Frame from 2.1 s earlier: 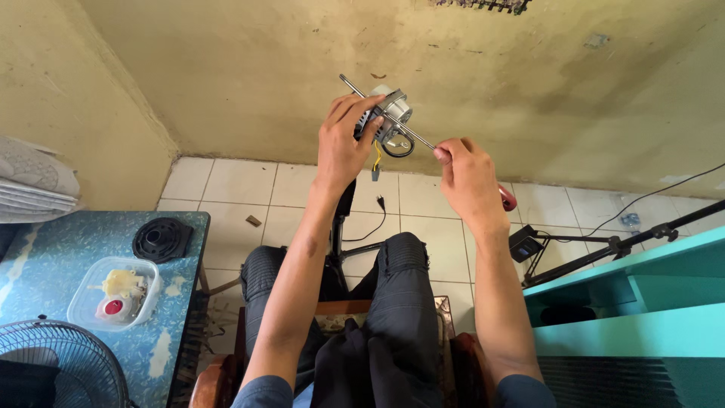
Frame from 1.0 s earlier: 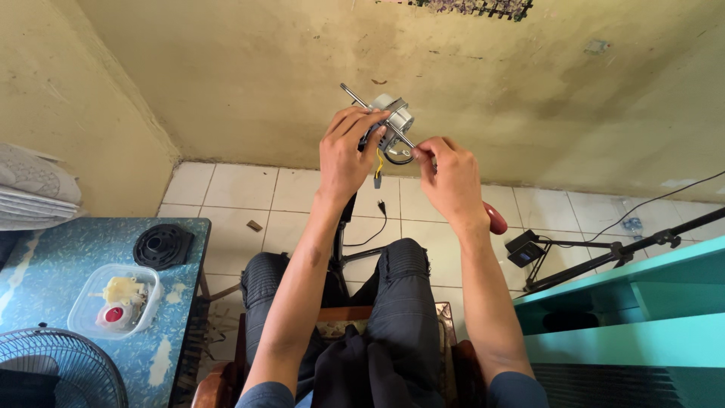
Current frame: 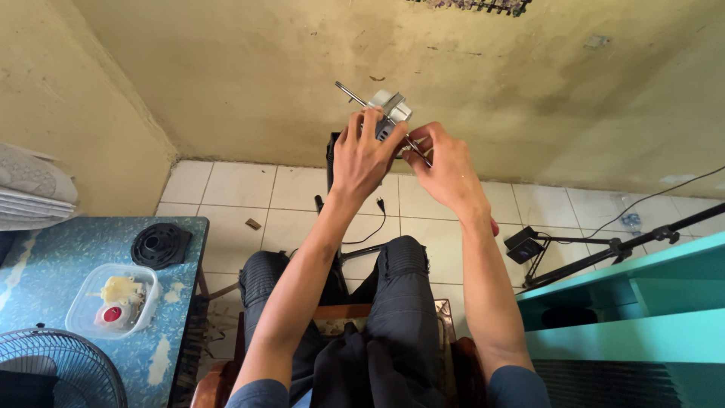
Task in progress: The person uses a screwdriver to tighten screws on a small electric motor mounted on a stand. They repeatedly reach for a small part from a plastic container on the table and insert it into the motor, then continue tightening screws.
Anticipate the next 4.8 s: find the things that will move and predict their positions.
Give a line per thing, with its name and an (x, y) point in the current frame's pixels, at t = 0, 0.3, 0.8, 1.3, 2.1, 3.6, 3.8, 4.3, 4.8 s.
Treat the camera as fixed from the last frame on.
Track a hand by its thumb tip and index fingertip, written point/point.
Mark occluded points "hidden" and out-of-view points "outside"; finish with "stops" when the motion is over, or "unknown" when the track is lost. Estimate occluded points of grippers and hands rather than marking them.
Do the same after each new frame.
left hand: (396, 135)/(399, 125) (404, 134)/(396, 127) (396, 131)/(392, 116) (396, 134)/(381, 111) (398, 135)/(374, 110) (400, 135)/(369, 107) (399, 134)/(370, 105) (399, 135)/(367, 103) (398, 133)/(373, 106)
right hand: (408, 154)/(416, 141) (419, 171)/(424, 147) (453, 192)/(469, 175) (447, 188)/(454, 207) (453, 183)/(455, 193) (446, 206)/(460, 186) (461, 193)/(470, 178) (454, 200)/(472, 189) (450, 199)/(468, 180)

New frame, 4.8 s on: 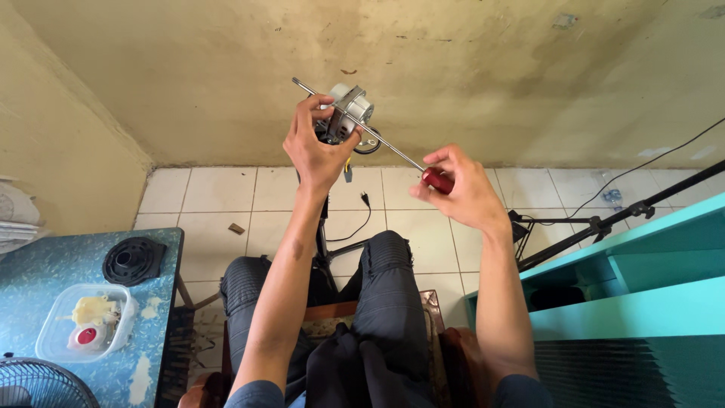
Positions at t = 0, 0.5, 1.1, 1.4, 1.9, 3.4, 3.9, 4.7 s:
red-handled screwdriver: (412, 162) (416, 154) (411, 162) (417, 172) (324, 146) (130, 259) (133, 257) (213, 184)
left hand: (358, 126)/(328, 100) (359, 126)/(330, 97) (356, 129)/(325, 98) (361, 134)/(330, 101) (267, 154)/(258, 148) (131, 326)/(136, 324) (128, 321)/(136, 321) (179, 222)/(176, 213)
right hand: (415, 188)/(432, 168) (433, 172)/(443, 164) (421, 180)/(434, 174) (430, 178)/(432, 188) (341, 175)/(332, 165) (138, 288)/(143, 282) (142, 289)/(150, 283) (198, 207)/(204, 218)

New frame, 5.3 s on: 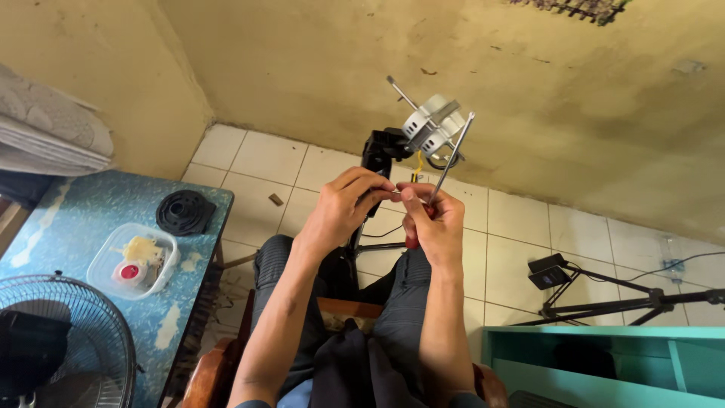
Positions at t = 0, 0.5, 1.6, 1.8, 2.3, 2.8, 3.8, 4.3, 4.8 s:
red-handled screwdriver: (442, 179) (466, 185) (467, 179) (467, 178) (461, 185) (455, 180) (463, 182) (445, 172) (443, 177)
small metal screw: (398, 190) (422, 191) (425, 162) (428, 161) (430, 160) (426, 157) (426, 157) (419, 152) (418, 154)
left hand: (386, 194)/(387, 185) (415, 194)/(415, 184) (402, 155)/(402, 142) (408, 156)/(410, 144) (414, 158)/(416, 147) (416, 159)/(418, 148) (417, 157)/(418, 147) (407, 153)/(408, 138) (406, 158)/(404, 145)
right hand: (408, 194)/(403, 191) (427, 194)/(426, 190) (430, 171)/(431, 166) (435, 169)/(433, 164) (441, 166)/(432, 165) (435, 162)/(428, 161) (432, 161)/(429, 162) (417, 166)/(421, 151) (415, 174)/(422, 159)

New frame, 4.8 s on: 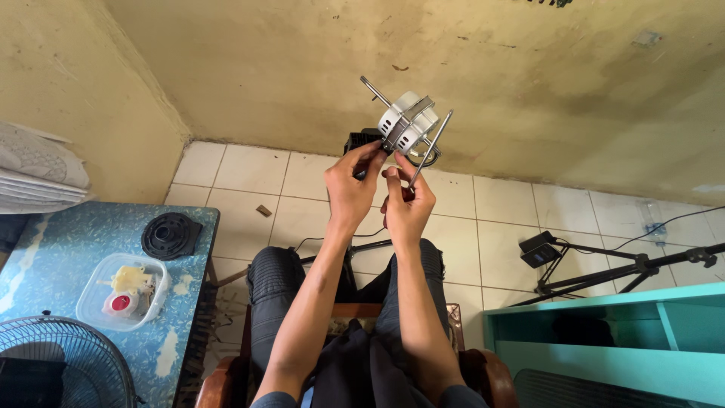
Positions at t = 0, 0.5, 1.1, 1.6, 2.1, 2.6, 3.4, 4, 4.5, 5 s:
red-handled screwdriver: (418, 170) (430, 193) (436, 190) stops
left hand: (380, 156)/(377, 143) (369, 142)/(369, 130) (373, 139)/(372, 129) (373, 140)/(373, 128) (374, 139)/(375, 129) (375, 139)/(375, 130) (375, 135)/(376, 129) (375, 133)/(368, 121) (377, 133)/(379, 132) (377, 134)/(381, 135)
right hand: (391, 171)/(396, 155) (436, 200)/(436, 201) (439, 193)/(445, 195) stops

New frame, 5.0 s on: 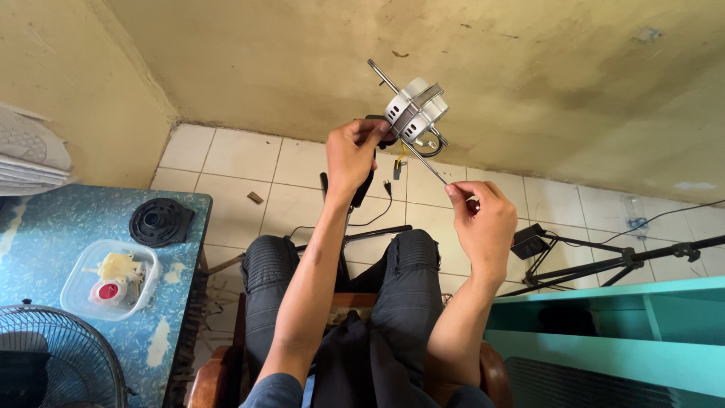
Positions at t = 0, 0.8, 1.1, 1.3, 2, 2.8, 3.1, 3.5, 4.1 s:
right hand: (447, 186)/(455, 187) (439, 195)/(460, 191) (445, 192)/(458, 193) (445, 191)/(457, 192) (443, 191)/(455, 190) (441, 196)/(452, 195) (449, 190)/(449, 184) (445, 187)/(446, 183) (445, 182)/(441, 182)

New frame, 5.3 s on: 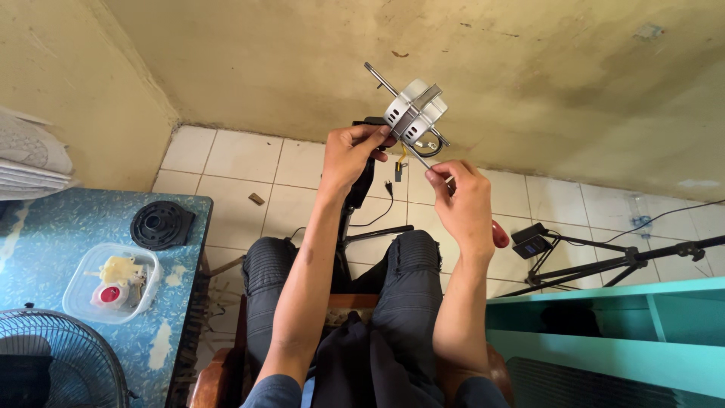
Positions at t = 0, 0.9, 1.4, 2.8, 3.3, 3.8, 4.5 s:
red-handled screwdriver: (447, 187) (446, 182) (446, 184) (441, 200) (446, 201) (442, 203) (456, 199)
left hand: (384, 129)/(390, 129) (385, 129)/(390, 130) (384, 131)/(390, 131) (406, 153)/(410, 152) (396, 135)/(388, 120) (391, 130)/(388, 124) (395, 133)/(387, 133)
right hand: (428, 173)/(434, 170) (428, 165)/(432, 164) (416, 171)/(430, 165) (441, 225)/(462, 205) (447, 224)/(460, 209) (443, 219)/(447, 216) (466, 225)/(473, 205)

